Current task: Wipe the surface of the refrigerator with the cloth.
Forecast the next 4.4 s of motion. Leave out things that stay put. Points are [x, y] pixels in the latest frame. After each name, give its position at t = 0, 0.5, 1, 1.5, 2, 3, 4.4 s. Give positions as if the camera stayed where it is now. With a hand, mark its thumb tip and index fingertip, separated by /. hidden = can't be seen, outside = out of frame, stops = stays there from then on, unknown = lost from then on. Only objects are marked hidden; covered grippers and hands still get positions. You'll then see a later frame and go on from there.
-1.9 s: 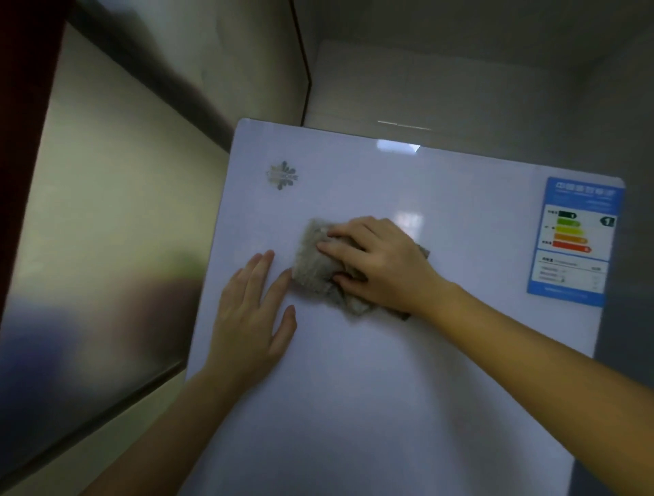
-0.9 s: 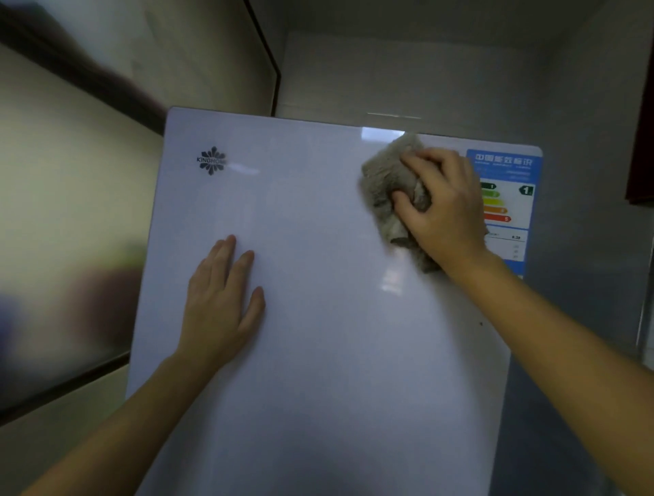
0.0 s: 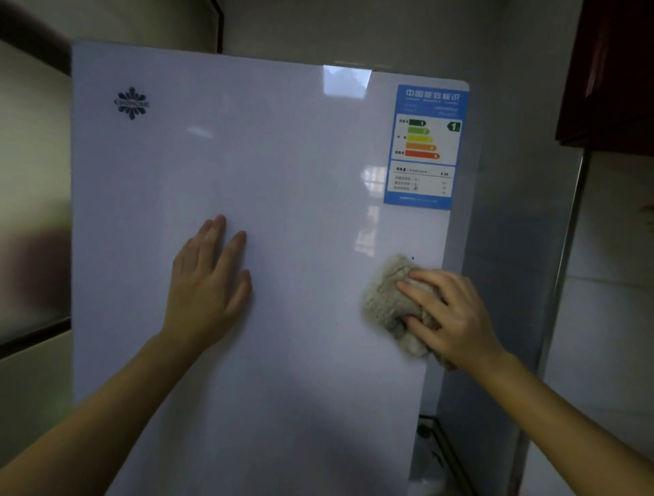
gray cloth: [406, 307] [417, 274] [394, 287] [356, 305] [262, 328] [163, 308] [120, 297]
left hand: [243, 270]/[235, 234] [243, 271]/[234, 233] [244, 272]/[234, 233] [235, 273]/[228, 238] [141, 302]/[129, 270] [113, 319]/[99, 286] [102, 400]/[93, 364]
right hand: [405, 306]/[405, 277] [417, 269]/[422, 240] [393, 286]/[394, 255] [352, 305]/[347, 276] [257, 330]/[249, 306] [157, 309]/[152, 286] [118, 294]/[113, 268]

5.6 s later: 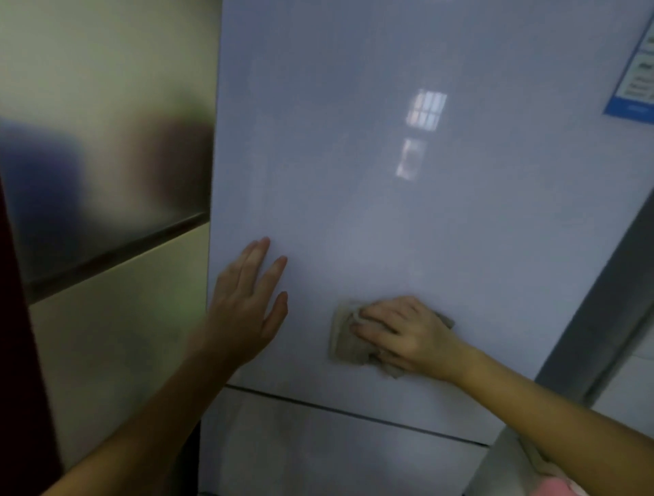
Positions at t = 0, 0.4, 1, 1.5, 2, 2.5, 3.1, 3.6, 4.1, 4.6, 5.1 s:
gray cloth: [373, 336] [499, 246] [541, 276] [488, 385] [488, 323] [459, 395] [444, 411] [312, 414] [288, 402] [242, 364] [309, 374]
left hand: [281, 290]/[276, 256] [352, 292]/[344, 259] [362, 296]/[350, 260] [357, 298]/[350, 261] [346, 310]/[341, 275] [328, 347]/[327, 316] [310, 387]/[309, 357] [245, 399]/[244, 371] [235, 410]/[234, 381] stops
right hand: [370, 338]/[359, 322] [496, 246]/[507, 210] [538, 275]/[545, 245] [481, 385]/[465, 367] [483, 324]/[491, 294] [449, 399]/[465, 368] [442, 408]/[454, 390] [315, 412]/[309, 394] [289, 401]/[277, 386] [242, 368]/[232, 343] [310, 375]/[308, 355]

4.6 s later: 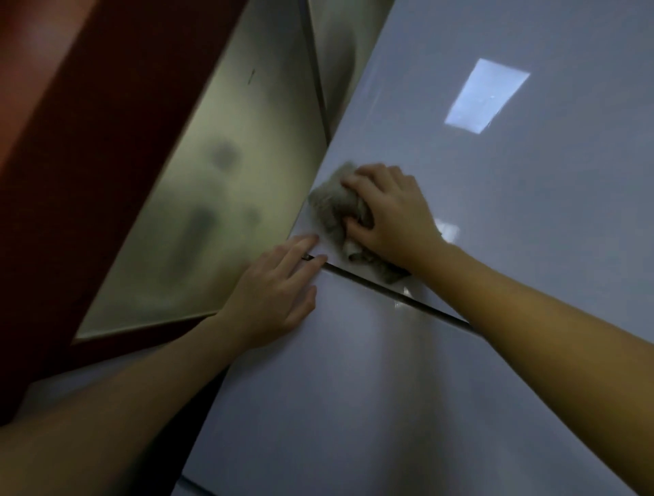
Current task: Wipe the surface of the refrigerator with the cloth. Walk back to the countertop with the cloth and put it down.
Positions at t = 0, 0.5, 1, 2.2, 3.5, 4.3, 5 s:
gray cloth: [349, 218] [426, 249] [490, 281] outside hidden hidden hidden
left hand: [311, 285]/[315, 258] [315, 287]/[318, 256] [346, 269]/[343, 238] [410, 372]/[426, 383] unknown
right hand: [349, 220]/[350, 182] [429, 248]/[436, 213] [490, 279]/[494, 243] outside unknown

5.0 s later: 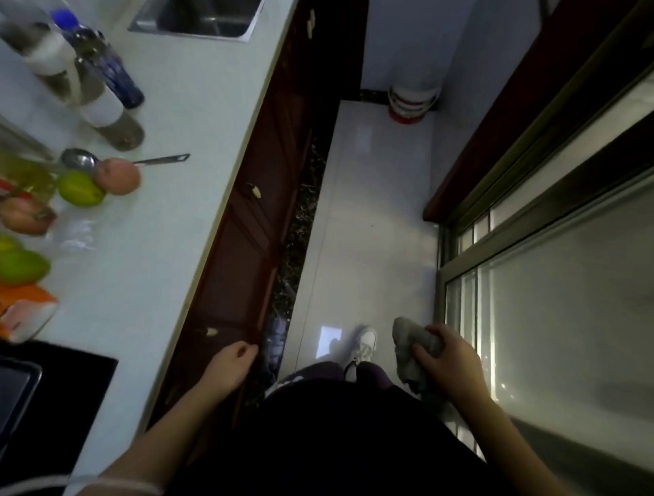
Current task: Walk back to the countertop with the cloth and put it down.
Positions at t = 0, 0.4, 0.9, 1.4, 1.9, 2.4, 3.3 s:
gray cloth: [416, 358] [411, 233] [447, 154] [392, 72] [315, 67] [236, 58] [172, 95]
left hand: [256, 347]/[253, 364] [261, 294]/[265, 310] [314, 154]/[313, 166] [292, 140]/[298, 152] [279, 165]/[289, 172] [228, 147]/[244, 153] [243, 162]/[252, 162]
right hand: [413, 350]/[419, 337] [404, 221]/[409, 210] [441, 143]/[450, 136] [385, 67]/[384, 62] [303, 62]/[299, 61] [219, 56]/[214, 53] [176, 87]/[160, 86]

